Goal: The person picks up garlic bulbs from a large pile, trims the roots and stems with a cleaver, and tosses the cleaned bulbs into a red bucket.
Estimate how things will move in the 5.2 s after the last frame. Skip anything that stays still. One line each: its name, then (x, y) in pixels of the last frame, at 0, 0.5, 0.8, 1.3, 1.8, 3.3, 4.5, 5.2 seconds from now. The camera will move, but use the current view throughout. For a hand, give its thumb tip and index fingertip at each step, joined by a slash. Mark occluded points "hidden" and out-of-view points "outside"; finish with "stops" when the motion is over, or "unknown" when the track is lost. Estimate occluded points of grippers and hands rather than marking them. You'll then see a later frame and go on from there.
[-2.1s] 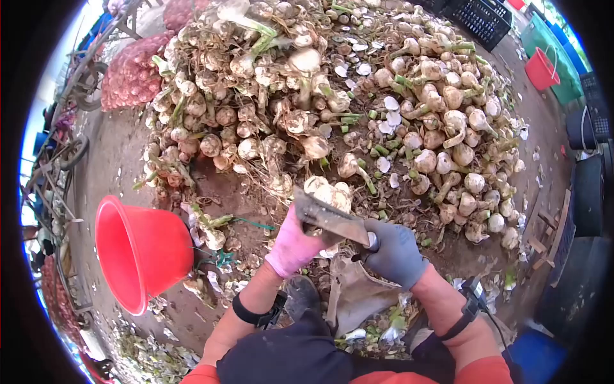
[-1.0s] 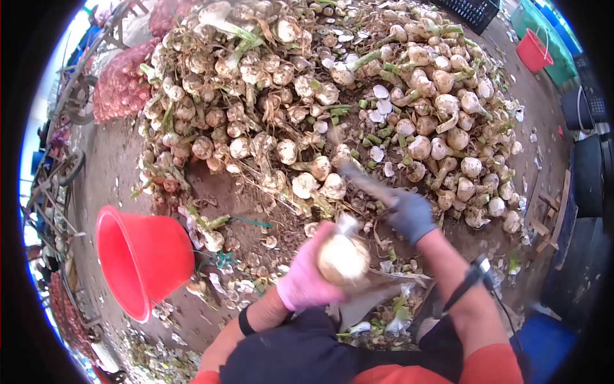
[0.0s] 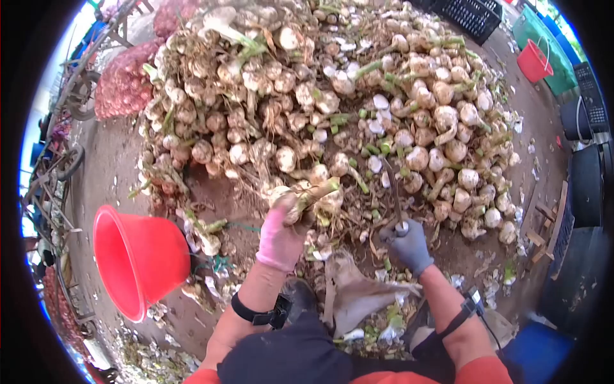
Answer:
steel cleaver: (394, 195) (388, 193) (364, 203) (308, 253) (386, 195) (373, 200) (370, 208) (398, 206)
garlic bulb: (291, 206) (490, 151) (490, 151) (490, 151) (490, 151) (490, 151) hidden hidden
garlic bulb: (301, 188) (304, 201) (312, 214) (322, 222) (343, 264) hidden hidden hidden
garlic bulb: (331, 200) (331, 200) (331, 200) (331, 200) (331, 200) (343, 210) (314, 199) (353, 162)
left hand: (292, 197)/(301, 185) (310, 215)/(296, 190) (323, 228)/(311, 200) (343, 254)/(325, 204) (364, 285)/(359, 241) (352, 228)/(341, 197) (341, 214)/(314, 185) (364, 193)/(362, 164)
right hand: (383, 230)/(385, 226) (374, 235)/(377, 231) (367, 240)/(368, 233) (355, 263)/(352, 251) (391, 231)/(391, 223) (379, 238)/(383, 229) (376, 238)/(380, 230) (385, 229)/(387, 227)

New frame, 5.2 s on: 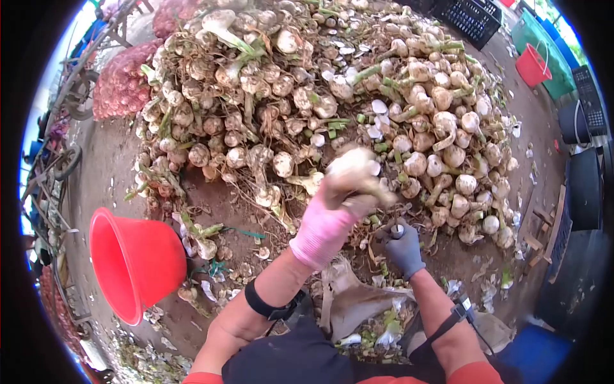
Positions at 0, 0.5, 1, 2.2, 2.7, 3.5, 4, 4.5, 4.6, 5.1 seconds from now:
steel cleaver: (395, 211) (370, 200) (321, 260) (357, 220) (395, 196) (386, 201) (333, 227) (319, 267) (336, 248) (386, 205)
garlic bulb: (315, 182) (332, 212) (337, 229) (315, 214) (510, 124) hidden hidden hidden hidden hidden
garlic bulb: (338, 170) (338, 170) (338, 170) (338, 170) (331, 189) (316, 225) (319, 215) (333, 234) (338, 244) (498, 141)
garlic bulb: (283, 164) (283, 164) (283, 164) (283, 164) (283, 164) (283, 164) (283, 164) (283, 164) (283, 164) (306, 201)
left hand: (362, 200)/(360, 171) (341, 232)/(330, 199) (355, 257)/(340, 213) (327, 218)/(335, 211) (352, 183)/(351, 145) (332, 237)/(311, 204) (341, 238)/(317, 198) (351, 261)/(340, 218) (356, 271)/(346, 227) (339, 183)/(325, 138)
right hand: (383, 235)/(384, 233) (372, 242)/(375, 234) (351, 261)/(362, 253) (370, 242)/(375, 231) (378, 237)/(381, 234) (380, 239)/(384, 234) (360, 252)/(361, 239) (352, 258)/(358, 251) (364, 244)/(369, 238) (372, 244)/(374, 241)

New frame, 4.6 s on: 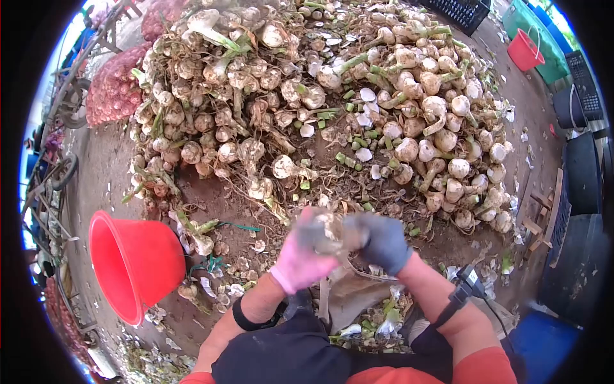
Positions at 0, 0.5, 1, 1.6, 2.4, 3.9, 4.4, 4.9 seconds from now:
steel cleaver: (329, 236) (378, 192) (330, 213) (350, 207) (304, 254) (302, 232) (308, 261) (361, 190)
garlic bulb: (329, 231) (488, 120) hidden hidden hidden hidden hidden hidden
garlic bulb: (283, 167) (293, 186) (306, 209) (304, 202) (324, 218) hidden hidden hidden
garlic bulb: (260, 189) (260, 189) (260, 189) (260, 189) (260, 189) (316, 208) (321, 226) (325, 229)
left hand: (348, 258)/(336, 214) (327, 171)/(312, 127) (327, 219)/(311, 194) (325, 217)/(304, 184) (343, 236)/(326, 200) (325, 234)/(303, 193) (319, 221)/(329, 211) (346, 250)/(321, 209)
right hand: (357, 231)/(362, 225) (365, 231)/(368, 229) (348, 235)/(350, 224) (350, 242)/(354, 237) (348, 251)/(349, 240) (345, 248)/(341, 232) (339, 251)/(349, 246) (373, 225)/(378, 213)

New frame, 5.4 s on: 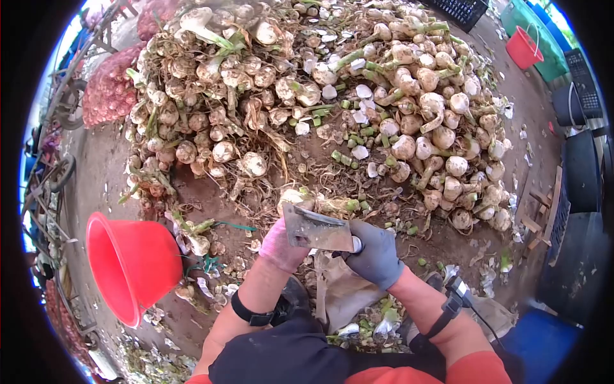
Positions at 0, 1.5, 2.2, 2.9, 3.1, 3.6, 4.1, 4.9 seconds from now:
steel cleaver: (318, 229) (299, 244) (368, 190) (336, 228) (372, 187) (360, 181) (340, 203) (337, 236)
garlic bulb: (253, 164) (313, 213) (325, 234) (290, 202) (280, 187) hidden hidden hidden
garlic bulb: (224, 152) (224, 152) (224, 152) (224, 152) (224, 152) (223, 151) (272, 218) (287, 203)
left hand: (301, 205)/(315, 200) (332, 238)/(312, 185) (340, 244)/(330, 212) (300, 211)/(316, 204) (312, 194)/(310, 178) (230, 162)/(221, 144) (276, 228)/(275, 199) (311, 226)/(285, 181)
right hand: (341, 246)/(344, 233) (344, 253)/(345, 241) (376, 213)/(379, 205) (352, 228)/(357, 217) (365, 219)/(368, 218) (348, 222)/(352, 221) (338, 236)/(341, 230) (343, 259)/(342, 255)

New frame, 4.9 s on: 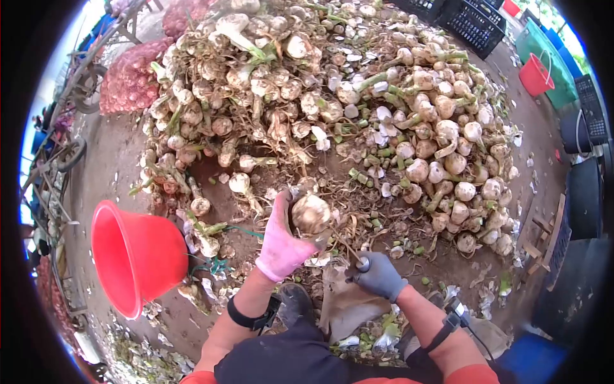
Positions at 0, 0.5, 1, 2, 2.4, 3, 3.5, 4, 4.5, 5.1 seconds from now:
steel cleaver: (349, 250) (310, 254) (384, 207) (383, 199) (374, 199) (374, 201) (368, 218) (344, 221) (303, 262) (381, 208)
garlic bulb: (311, 214) (329, 225) (347, 263) (308, 211) (223, 210) hidden hidden hidden hidden hidden
garlic bulb: (307, 186) (307, 186) (307, 186) (307, 186) (307, 186) (282, 228) (296, 247) (298, 224) (320, 235) (440, 180)
left hand: (330, 238)/(309, 194) (338, 252)/(327, 205) (353, 263)/(357, 242) (283, 210)/(316, 207) (208, 214)/(222, 195) (291, 234)/(274, 215) (313, 254)/(304, 229) (320, 240)/(301, 208) (336, 262)/(323, 222) (329, 193)/(308, 155)
right hand: (353, 273)/(352, 269) (345, 268)/(352, 254) (386, 240)/(388, 234) (363, 244)/(369, 242) (358, 247)/(363, 244) (356, 248)/(362, 244) (359, 254)/(362, 247) (350, 262)/(352, 253) (339, 268)/(342, 257) (371, 249)/(370, 244)

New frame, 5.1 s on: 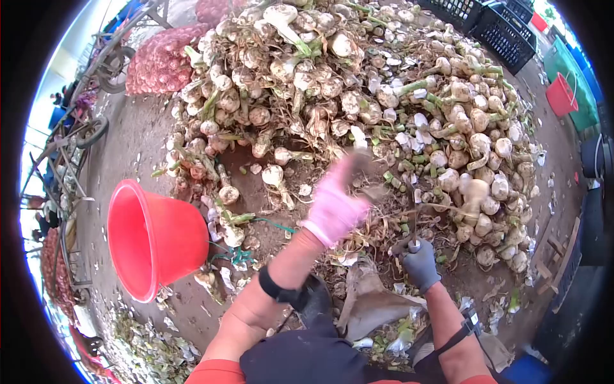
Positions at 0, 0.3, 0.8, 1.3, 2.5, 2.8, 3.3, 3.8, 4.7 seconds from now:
steel cleaver: (413, 213) (400, 207) (346, 239) (354, 260) (409, 224) (406, 209) (390, 221) (393, 232) (343, 253)
garlic bulb: (272, 175) (281, 180) (357, 221) (363, 240) (336, 213) (494, 161) hidden hidden hidden
garlic bulb: (228, 195) (228, 195) (228, 195) (228, 195) (228, 195) (228, 195) (297, 218) (350, 253) (354, 233)
left hand: (372, 194)/(353, 154) (294, 185)/(277, 169) (366, 254)/(364, 217) (370, 265)/(361, 231) (357, 219)/(353, 195) (283, 182)/(265, 156) (307, 225)/(299, 200) (359, 262)/(354, 237) (363, 253)/(349, 218)
right hand: (399, 253)/(398, 248) (386, 250)/(390, 248) (375, 263)/(380, 251) (374, 259)/(385, 256) (399, 249)/(401, 247) (390, 250)/(391, 248) (378, 255)/(382, 251) (392, 254)/(397, 250) (374, 275)/(378, 258)

